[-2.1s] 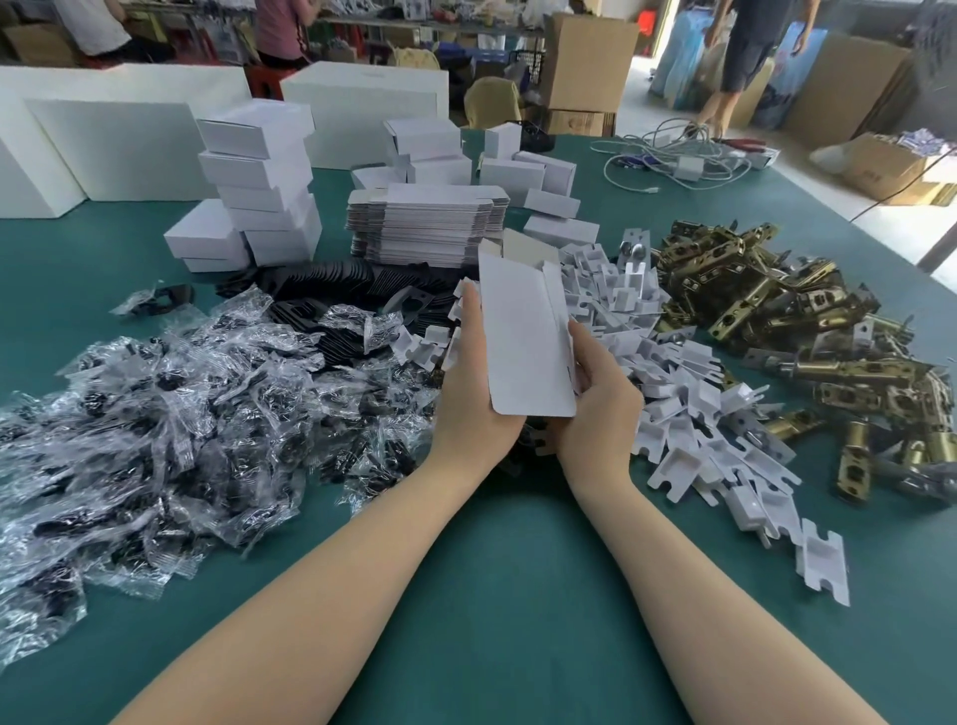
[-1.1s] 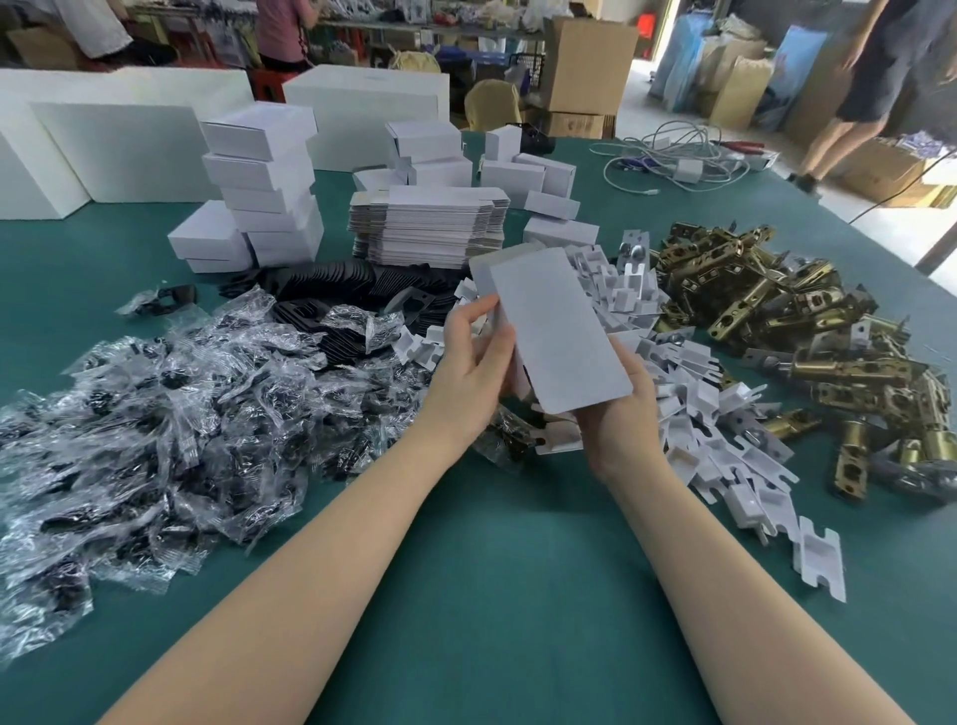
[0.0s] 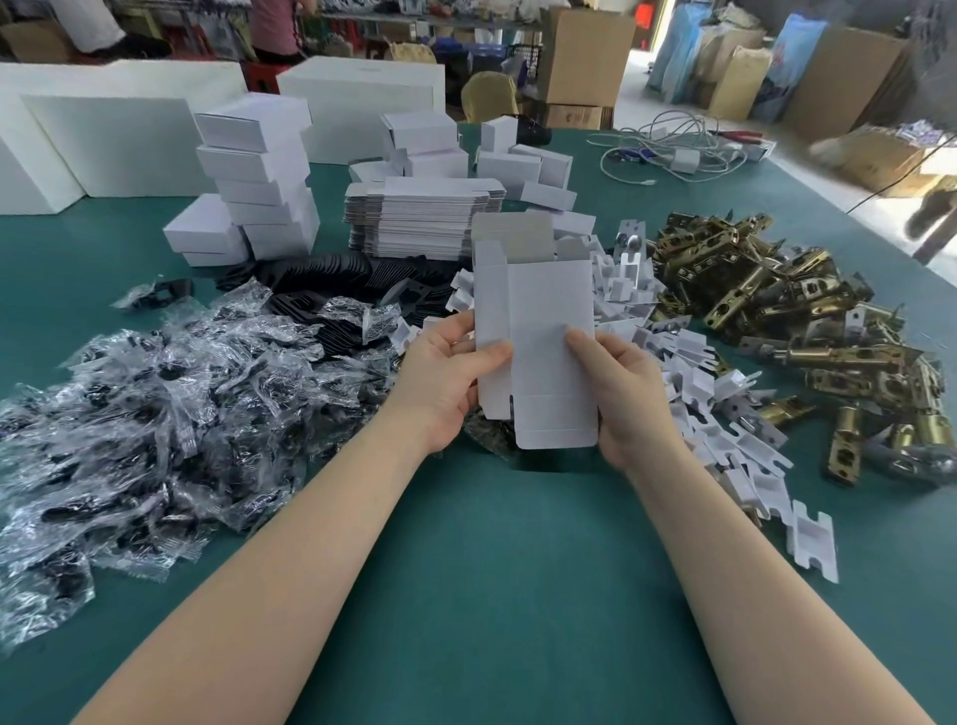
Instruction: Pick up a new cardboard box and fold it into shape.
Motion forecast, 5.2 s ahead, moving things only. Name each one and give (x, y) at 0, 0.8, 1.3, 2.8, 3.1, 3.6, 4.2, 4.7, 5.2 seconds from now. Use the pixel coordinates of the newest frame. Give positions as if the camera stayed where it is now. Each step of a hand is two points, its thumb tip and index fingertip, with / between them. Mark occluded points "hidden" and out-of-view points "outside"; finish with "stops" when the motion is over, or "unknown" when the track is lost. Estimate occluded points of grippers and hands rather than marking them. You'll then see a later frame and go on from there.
white cardboard box: (538, 341) (550, 343) (514, 329) (536, 337) (532, 333) (533, 323) (532, 322) (534, 313) (530, 279)
left hand: (508, 353)/(510, 315) (549, 333)/(585, 347) (492, 309)/(511, 311) (531, 355)/(525, 329) (514, 339)/(514, 322) (518, 334)/(527, 319) (537, 345)/(536, 329) (521, 325)/(532, 330) (525, 339)/(521, 296)
right hand: (567, 328)/(554, 341) (574, 315)/(552, 336) (568, 321)/(552, 300) (559, 352)/(562, 335) (583, 333)/(575, 323) (554, 363)/(548, 348) (566, 328)/(562, 325) (562, 330)/(564, 346) (559, 334)/(594, 309)

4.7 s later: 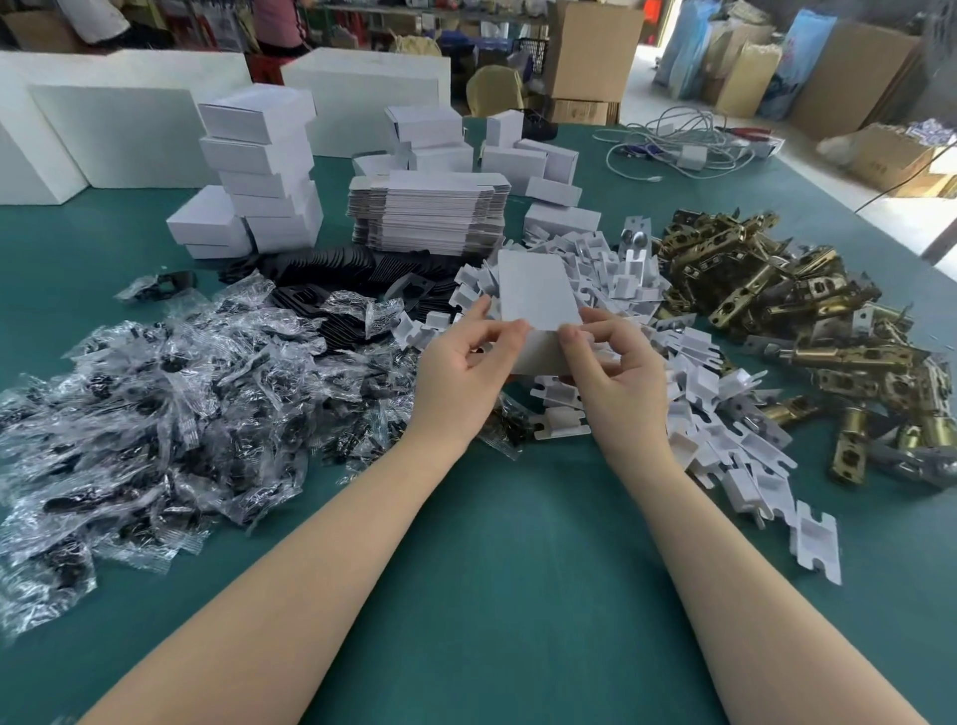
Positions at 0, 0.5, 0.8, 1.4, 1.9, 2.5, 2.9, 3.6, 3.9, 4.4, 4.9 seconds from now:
white cardboard box: (537, 309) (533, 275) (542, 272) (529, 352) (529, 353) (526, 348) (525, 342) (524, 342) (523, 343) (523, 344) (556, 361)
left hand: (524, 321)/(535, 326) (527, 335)/(524, 292) (559, 373)/(511, 278) (563, 397)/(520, 306) (553, 401)/(514, 309) (549, 396)/(510, 301) (553, 386)/(505, 296) (558, 386)/(506, 298) (553, 386)/(504, 296) (564, 377)/(509, 294) (571, 379)/(497, 259)
right hand: (565, 327)/(566, 342) (562, 330)/(598, 306) (574, 325)/(604, 308) (589, 316)/(580, 291) (581, 315)/(577, 293) (562, 331)/(560, 285) (568, 331)/(563, 287) (574, 325)/(558, 281) (559, 337)/(556, 283) (547, 342)/(552, 283) (596, 316)/(571, 333)

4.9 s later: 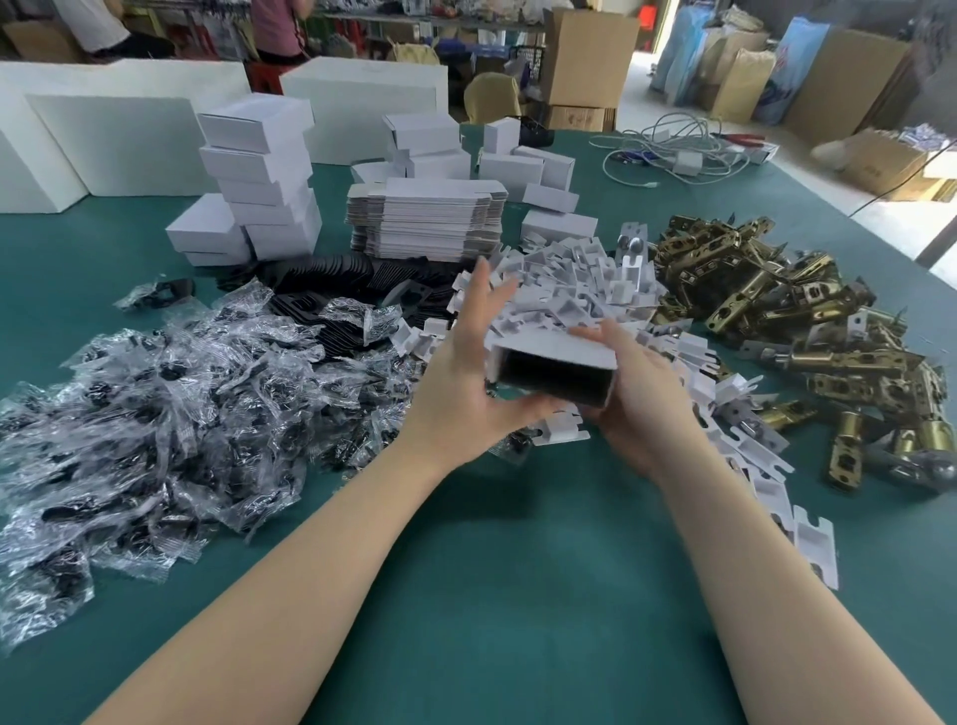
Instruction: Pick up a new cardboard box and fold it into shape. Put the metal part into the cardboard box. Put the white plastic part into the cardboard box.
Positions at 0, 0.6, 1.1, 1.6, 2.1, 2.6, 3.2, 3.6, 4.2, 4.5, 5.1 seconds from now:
white cardboard box: (553, 366) (505, 301) (519, 315) (517, 312) (524, 314) (518, 316) stops
brass metal latch: (740, 300) (740, 300) (757, 271) (772, 246) (785, 224) (572, 182) (513, 249) (511, 275) hidden hidden hidden
left hand: (569, 384)/(495, 266) (500, 313)/(479, 273) (512, 336)/(493, 295) (511, 332)/(492, 292) (514, 335)/(502, 287) (514, 341)/(487, 304) (518, 347)/(489, 312) (518, 346)/(486, 312) (511, 338)/(486, 307) (500, 326)/(495, 291) (495, 315)/(492, 293)
right hand: (593, 322)/(568, 338) (613, 298)/(628, 268) (740, 313)/(699, 302) (720, 323)/(691, 317) (792, 193)/(806, 176) (596, 108)/(602, 102) (503, 182)/(516, 163) (499, 244)/(506, 229) (525, 211)/(536, 227) (628, 274)/(620, 291) (548, 359)/(550, 351)

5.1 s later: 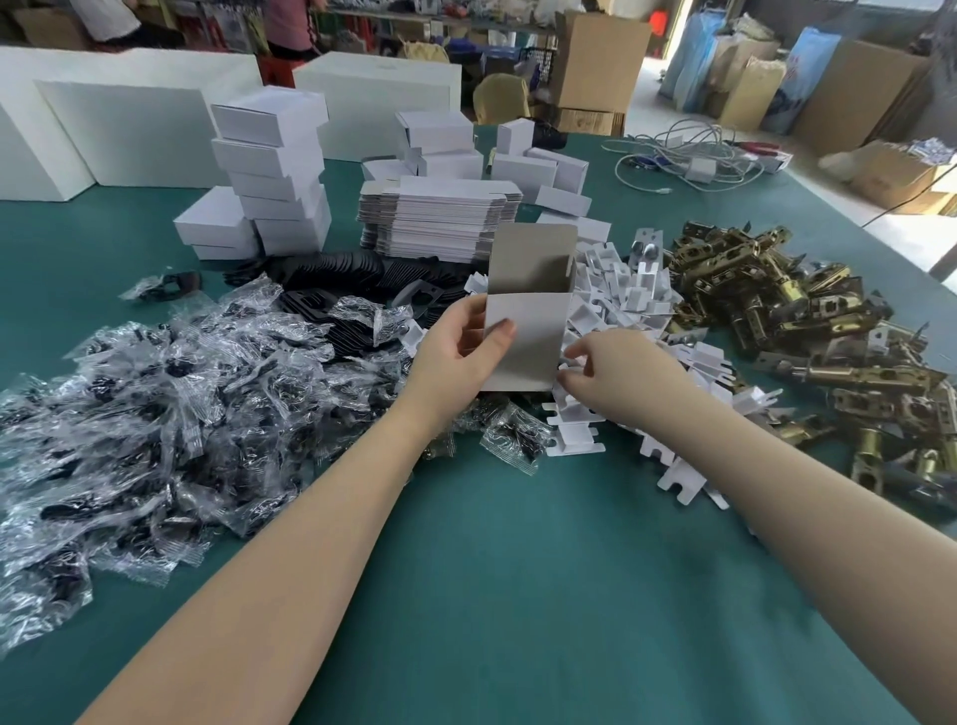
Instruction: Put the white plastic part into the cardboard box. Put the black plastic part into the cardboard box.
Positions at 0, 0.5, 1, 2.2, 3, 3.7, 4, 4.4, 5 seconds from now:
white plastic part: (571, 392) (571, 393) (576, 395) (548, 257) hidden hidden hidden hidden hidden
left hand: (511, 320)/(508, 297) (505, 321)/(499, 301) (506, 320)/(502, 299) (515, 325)/(508, 304) (520, 326)/(511, 303) (517, 323)/(512, 301) (508, 337)/(493, 284) (404, 231)/(414, 211) (331, 280)/(326, 262)
right hand: (561, 367)/(563, 357) (563, 379)/(556, 366) (570, 380)/(577, 377) (572, 253)/(568, 221) (583, 252)/(563, 232) (560, 277)/(581, 257) (532, 342)/(552, 318) (533, 355)/(556, 314) (532, 354)/(558, 314)

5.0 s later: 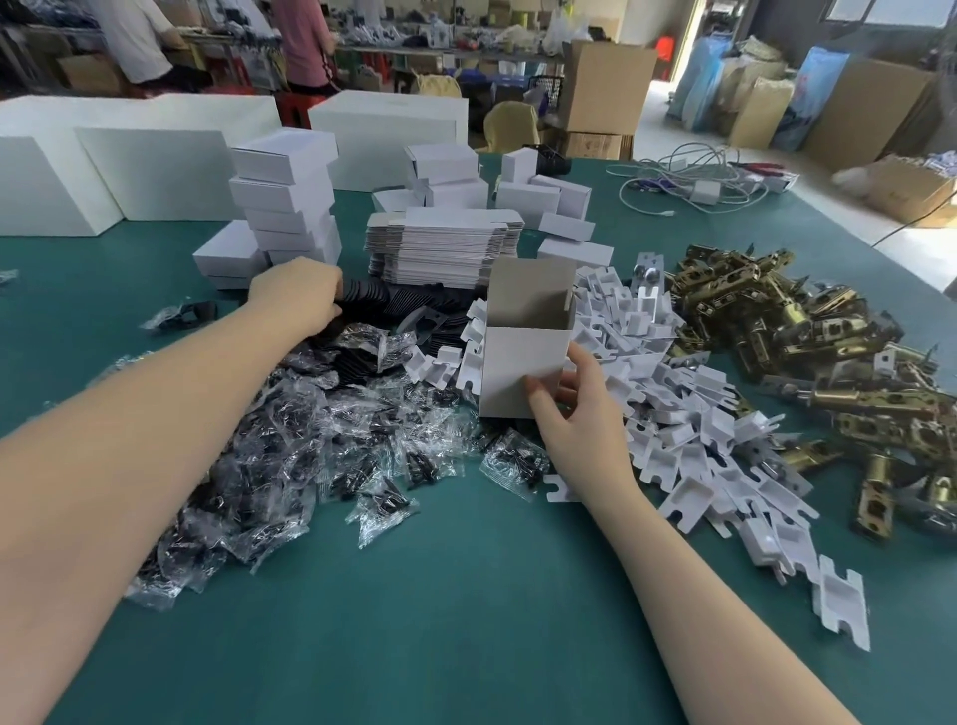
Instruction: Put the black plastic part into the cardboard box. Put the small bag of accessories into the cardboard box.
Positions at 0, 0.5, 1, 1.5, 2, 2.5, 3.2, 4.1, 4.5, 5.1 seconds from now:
black plastic plate: hidden hidden hidden (331, 269) (415, 249) (439, 200) (544, 310) hidden hidden hidden
left hand: (339, 309)/(334, 291) (340, 310)/(299, 282) (349, 323)/(317, 305) (342, 287)/(327, 283) (404, 238)/(407, 249) (428, 203)/(428, 202) (554, 293)/(573, 296) (522, 315)/(550, 333) (518, 316)/(531, 331) (324, 353)/(312, 346)

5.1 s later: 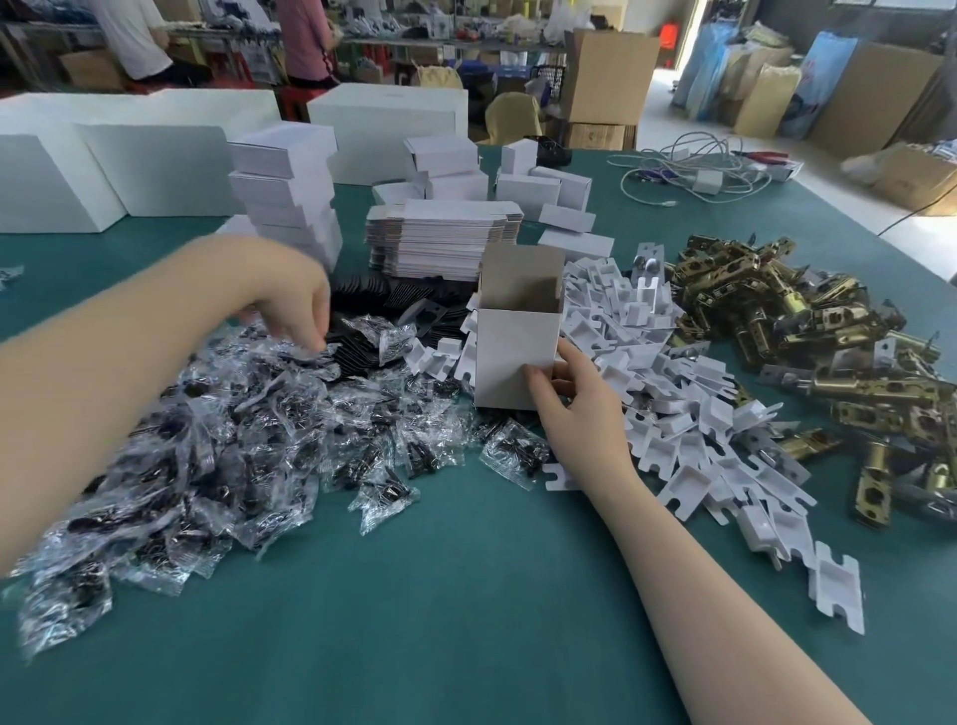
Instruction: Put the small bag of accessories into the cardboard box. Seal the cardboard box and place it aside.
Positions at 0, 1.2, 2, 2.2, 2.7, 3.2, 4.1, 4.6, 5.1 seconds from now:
white cardboard box: (517, 336) (518, 339) (517, 346) (517, 348) (523, 338) (521, 342) (521, 354) stops
small clear accessory bag: hidden (468, 243) (540, 298) hidden hidden hidden hidden hidden hidden
left hand: (325, 346)/(313, 339) (473, 207)/(472, 207) (533, 281)/(552, 278) (512, 276)/(553, 238) (491, 323)/(482, 275) (481, 308)/(493, 270) (492, 310)/(507, 274) (501, 331)/(510, 323) (500, 328)/(510, 311)
right hand: (532, 368)/(542, 332) (531, 370)/(546, 332) (531, 368)/(542, 330) (531, 368)/(543, 329) (553, 341)/(575, 296) (567, 303)/(572, 282) (560, 313)/(553, 299) (542, 330)/(546, 322) (543, 335)/(540, 312)

